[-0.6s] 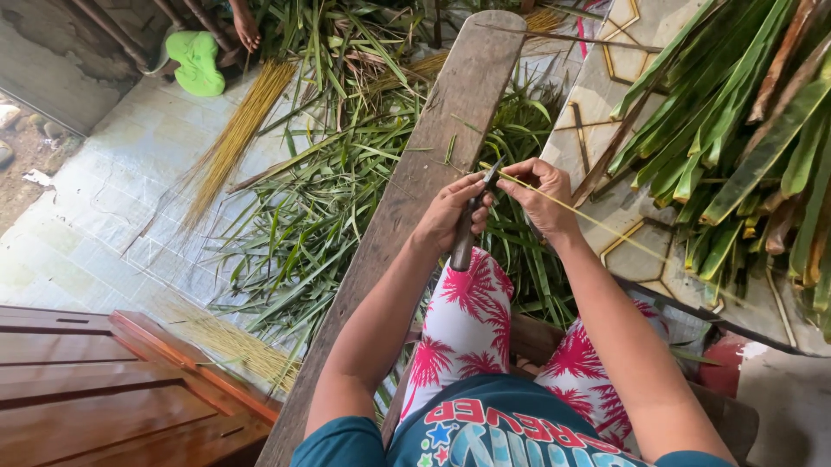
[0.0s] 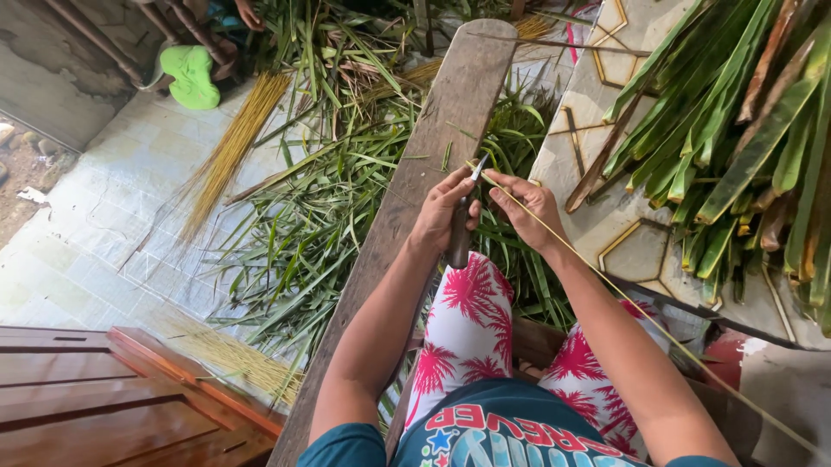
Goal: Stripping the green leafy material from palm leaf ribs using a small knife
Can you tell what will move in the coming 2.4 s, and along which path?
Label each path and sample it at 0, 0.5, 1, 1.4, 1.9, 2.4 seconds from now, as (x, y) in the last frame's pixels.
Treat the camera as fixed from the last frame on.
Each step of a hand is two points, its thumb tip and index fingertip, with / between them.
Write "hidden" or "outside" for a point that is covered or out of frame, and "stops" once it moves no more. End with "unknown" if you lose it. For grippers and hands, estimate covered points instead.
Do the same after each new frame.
small knife with dark handle: (465, 214) (461, 207) (464, 209) (458, 205) (463, 209) (448, 208)
thin palm leaf rib: (623, 296) (589, 290) (559, 289) (552, 274) (542, 255) (539, 256)
left hand: (473, 181)/(476, 167) (468, 177)/(471, 158) (474, 178)/(476, 161) (467, 178)/(474, 164) (478, 186)/(481, 176) (462, 185)/(458, 160)
right hand: (489, 186)/(485, 170) (500, 243)/(493, 228) (507, 219)/(504, 213) (495, 184)/(486, 188) (497, 191)/(488, 188) (492, 197)/(482, 196)

